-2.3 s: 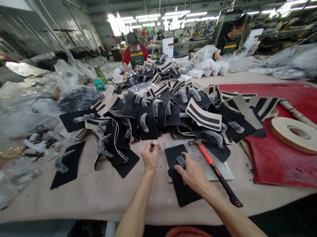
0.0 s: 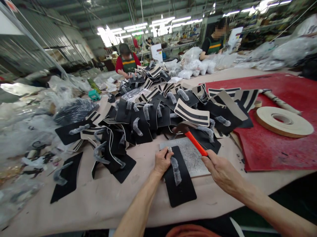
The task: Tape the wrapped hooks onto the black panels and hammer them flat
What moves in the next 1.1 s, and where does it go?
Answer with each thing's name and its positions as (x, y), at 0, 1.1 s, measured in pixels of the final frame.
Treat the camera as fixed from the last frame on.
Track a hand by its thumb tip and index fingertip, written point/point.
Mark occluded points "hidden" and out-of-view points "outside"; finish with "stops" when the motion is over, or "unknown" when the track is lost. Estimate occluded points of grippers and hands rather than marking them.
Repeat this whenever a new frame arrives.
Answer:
right hand: (202, 160)/(205, 166) (188, 160)/(190, 152)

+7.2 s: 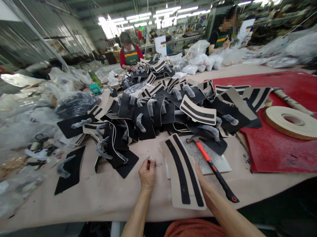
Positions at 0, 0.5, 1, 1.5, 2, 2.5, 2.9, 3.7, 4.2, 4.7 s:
black panel with wrapped hook and striped beige back: (183, 172) (179, 177) (178, 175) stops
small white-wrapped punch tool: (151, 160) (151, 160) (151, 160) (163, 147) (168, 150) (168, 152) (157, 150) (160, 151) (165, 151) (167, 151)
left hand: (154, 161)/(153, 159) (154, 161)/(153, 160) (154, 161)/(153, 160) (166, 148)/(164, 145) (170, 151)/(168, 149) (171, 152)/(169, 150) (156, 149)/(157, 149) (158, 149)/(159, 150) (167, 150)/(164, 149) (169, 152)/(167, 149)
right hand: (181, 157)/(179, 161) (180, 158)/(179, 154) (175, 168)/(176, 159) (174, 167)/(175, 159) (174, 168)/(174, 159) (175, 168)/(174, 159) (175, 167)/(175, 159) stops

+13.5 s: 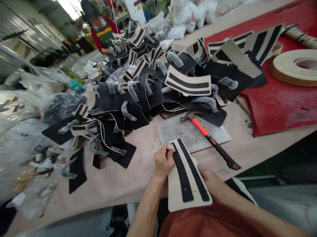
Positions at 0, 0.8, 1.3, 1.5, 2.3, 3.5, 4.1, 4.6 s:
red and black claw hammer: (210, 138) (212, 139) (205, 151) (207, 148) (207, 151) (204, 151) (209, 141) (209, 141)
small white-wrapped punch tool: (169, 147) (167, 146) (166, 145) (166, 146) (169, 144) (171, 148) (170, 145) (161, 144)
left hand: (172, 149)/(172, 146) (170, 149)/(172, 146) (168, 146)/(169, 146) (168, 146)/(170, 146) (172, 148)/(172, 147) (173, 150)/(173, 150) (173, 149)/(175, 147) (163, 143)/(164, 143)

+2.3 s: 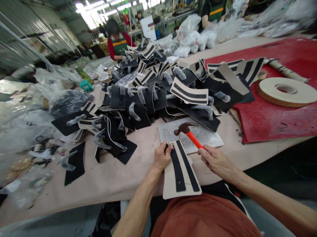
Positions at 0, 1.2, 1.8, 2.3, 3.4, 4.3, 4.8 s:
red and black claw hammer: (202, 149) (199, 147) (204, 141) stops
black panel with wrapped hook and striped beige back: (180, 170) (178, 170) (181, 170) (181, 173) (178, 146) (178, 138) (173, 169)
small white-wrapped punch tool: (168, 144) (171, 147) (170, 145) (162, 142) (145, 148) (140, 148) (139, 149)
left hand: (171, 147)/(171, 146) (172, 149)/(172, 149) (172, 148)/(173, 147) (164, 141)/(164, 142) (146, 146)/(147, 146) (140, 147)/(142, 147) (139, 148)/(142, 148)
right hand: (199, 149)/(202, 157) (196, 150)/(201, 155) (191, 152)/(182, 142) (186, 167)/(175, 154) (180, 150)/(178, 151) (177, 150)/(180, 156) (177, 167)/(179, 170)

